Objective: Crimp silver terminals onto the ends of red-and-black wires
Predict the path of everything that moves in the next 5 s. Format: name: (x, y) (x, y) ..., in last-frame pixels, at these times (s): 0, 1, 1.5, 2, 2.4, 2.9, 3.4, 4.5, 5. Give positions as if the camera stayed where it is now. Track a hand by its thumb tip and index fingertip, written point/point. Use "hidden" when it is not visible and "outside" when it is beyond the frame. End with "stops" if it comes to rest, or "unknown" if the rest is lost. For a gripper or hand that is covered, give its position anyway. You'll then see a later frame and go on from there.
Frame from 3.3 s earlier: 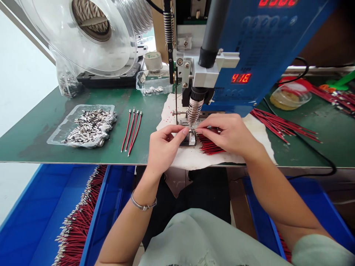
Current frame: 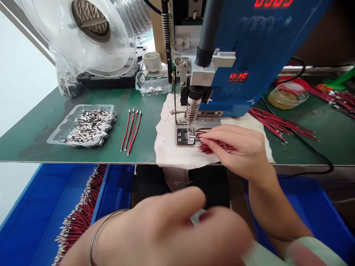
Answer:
red-and-black wire: (206, 134) (208, 149) (211, 148) (210, 151) (180, 157) (131, 119) (135, 124) (134, 132) (134, 132)
left hand: (197, 252)/(217, 238) (208, 195)/(200, 195) (206, 194)/(197, 193) (203, 179)/(201, 180) (190, 175)/(191, 187) (135, 138)/(134, 146) (132, 131)/(127, 142) (99, 132)/(94, 134) (93, 127)/(90, 127)
right hand: (209, 142)/(202, 143) (202, 171)/(194, 143) (206, 163)/(198, 139) (212, 153)/(203, 135) (205, 153)/(193, 142) (199, 162)/(195, 164) (191, 165)/(193, 173) unknown

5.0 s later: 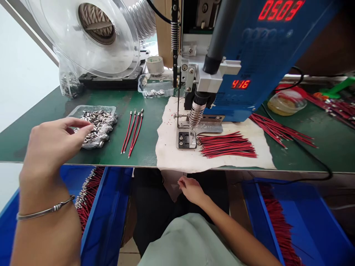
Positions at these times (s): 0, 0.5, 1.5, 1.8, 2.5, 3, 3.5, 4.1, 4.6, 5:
small silver terminal: (93, 127) (175, 130) (182, 132) (184, 131) (187, 134) (185, 127) (183, 127) (188, 132) stops
left hand: (93, 128)/(90, 128) (174, 130)/(173, 128) (185, 128)/(182, 129) (185, 129)/(183, 130) (188, 133)/(183, 138) (184, 127)/(181, 130) (185, 127)/(181, 128) (188, 132)/(186, 134) stops
right hand: (177, 187)/(179, 181) (174, 188)/(176, 183) (194, 195)/(191, 190) (214, 138)/(212, 138) (209, 140)/(211, 140) (210, 149)/(211, 150) (211, 148)/(211, 148) (209, 148)/(211, 150) (209, 147)/(210, 149) (208, 145)/(210, 146)

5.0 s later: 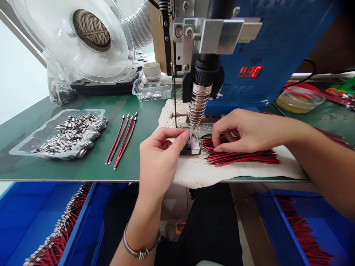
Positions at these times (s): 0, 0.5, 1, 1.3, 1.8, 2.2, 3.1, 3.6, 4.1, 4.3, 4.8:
red-and-black wire: hidden (228, 141) (222, 130) (222, 130) (222, 136) (226, 138) (229, 137) (226, 137) (225, 137) stops
right hand: (216, 150)/(218, 151) (217, 144)/(215, 147) (207, 134)/(204, 135) (203, 134)/(204, 135) (202, 137)/(203, 141) (212, 137)/(207, 145) (223, 134)/(206, 139) (216, 139)/(203, 133) (211, 138)/(215, 135) (211, 136)/(213, 137) (212, 138)/(210, 136)

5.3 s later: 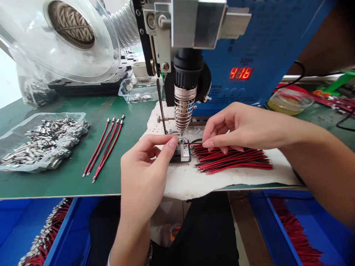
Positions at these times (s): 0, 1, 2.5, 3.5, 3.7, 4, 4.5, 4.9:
red-and-black wire: (215, 143) (214, 138) (213, 136) (212, 135) (213, 135) (213, 136) (212, 138) (212, 138)
right hand: (203, 146)/(206, 149) (191, 143)/(213, 149) (187, 142)/(209, 148) (189, 140)/(187, 141) (188, 140)/(188, 142) (189, 139)/(191, 144) stops

